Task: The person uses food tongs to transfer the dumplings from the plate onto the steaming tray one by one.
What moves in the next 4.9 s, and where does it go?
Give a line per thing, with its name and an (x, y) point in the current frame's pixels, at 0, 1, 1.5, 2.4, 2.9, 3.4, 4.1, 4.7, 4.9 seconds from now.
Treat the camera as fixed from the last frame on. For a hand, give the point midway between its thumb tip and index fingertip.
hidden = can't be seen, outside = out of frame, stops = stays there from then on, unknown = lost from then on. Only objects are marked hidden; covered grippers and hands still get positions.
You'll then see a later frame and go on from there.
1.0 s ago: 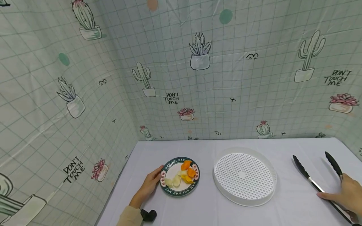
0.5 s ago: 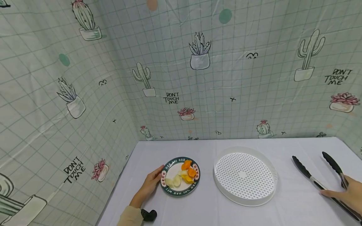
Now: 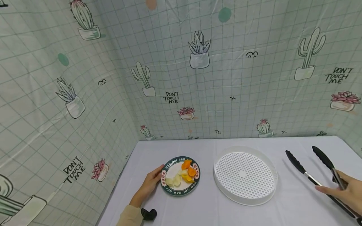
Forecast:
black and steel food tongs: (328, 185) (287, 183) (251, 187) (217, 196) (212, 195) (212, 194) (219, 188) (242, 182) (249, 181)
yellow dumpling: (187, 178) (187, 178) (187, 178) (187, 178) (187, 178) (186, 177) (191, 170) (212, 160) (218, 158)
right hand: (328, 178) (281, 174) (244, 180) (211, 194) (207, 191) (207, 191) (213, 184) (234, 176) (241, 175)

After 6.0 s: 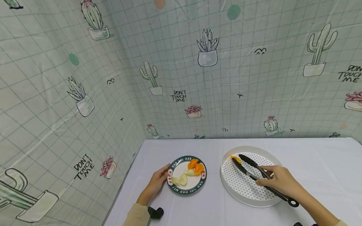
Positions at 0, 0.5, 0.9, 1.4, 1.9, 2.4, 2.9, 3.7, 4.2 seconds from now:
black and steel food tongs: (264, 178) (259, 177) (240, 180) (217, 186) (201, 193) (195, 195) stops
right hand: (258, 173) (251, 171) (233, 174) (211, 182) (196, 188) (192, 193) (189, 196) (189, 194) (191, 191)

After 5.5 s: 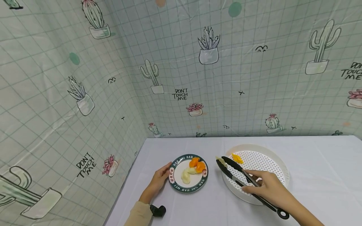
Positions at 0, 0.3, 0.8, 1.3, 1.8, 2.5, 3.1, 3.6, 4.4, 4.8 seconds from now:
black and steel food tongs: (250, 184) (255, 185) (260, 184) (259, 185) (258, 182) (224, 190) (211, 192) (208, 193) (211, 191) (218, 187)
pale white dumpling: (221, 161) (226, 162) (233, 164) stops
pale white dumpling: (186, 177) (186, 177) (186, 177) (186, 177) (186, 177) (186, 177) (186, 177) (186, 175) (187, 172) (191, 166)
right hand: (242, 178) (248, 179) (252, 179) (252, 180) (250, 177) (218, 185) (206, 188) (204, 188) (206, 186) (213, 183)

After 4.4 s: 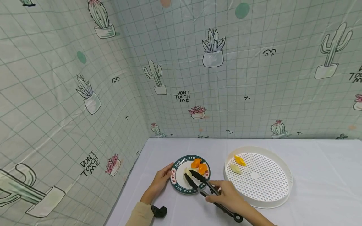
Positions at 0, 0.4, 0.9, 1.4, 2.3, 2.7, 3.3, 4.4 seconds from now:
black and steel food tongs: (212, 193) (219, 190) (240, 189) (261, 195) (266, 201) (266, 199) (251, 190) (219, 184)
pale white dumpling: (188, 173) (193, 167) (211, 163) (229, 166) (234, 176) (234, 176) stops
right hand: (207, 188) (215, 185) (234, 183) (255, 188) (260, 194) (261, 192) (243, 183) (216, 180)

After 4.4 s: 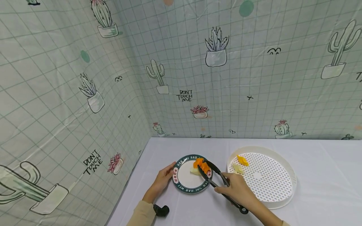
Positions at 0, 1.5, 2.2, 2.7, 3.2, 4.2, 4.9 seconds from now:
black and steel food tongs: (222, 184) (221, 184) (233, 184) (257, 182) (277, 182) (280, 179) (257, 181)
orange dumpling: (205, 168) (205, 166) (212, 162) (232, 158) (252, 157) (256, 164) (256, 164)
right hand: (218, 180) (218, 179) (228, 178) (251, 175) (271, 174) (275, 172) (250, 175)

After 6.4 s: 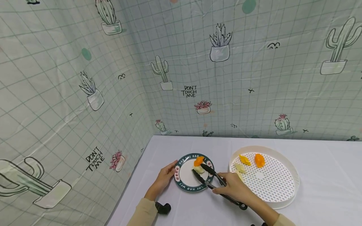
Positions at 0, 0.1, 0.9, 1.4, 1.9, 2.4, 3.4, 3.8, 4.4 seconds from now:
black and steel food tongs: (219, 185) (219, 185) (219, 186) (227, 187) (250, 190) (273, 192) (280, 191) (280, 190) (258, 178)
pale white dumpling: (199, 169) (199, 169) (200, 169) (202, 166) (221, 165) (243, 161) (252, 166) stops
right hand: (215, 181) (215, 181) (216, 181) (222, 182) (244, 184) (268, 183) (276, 182) (276, 182) (251, 171)

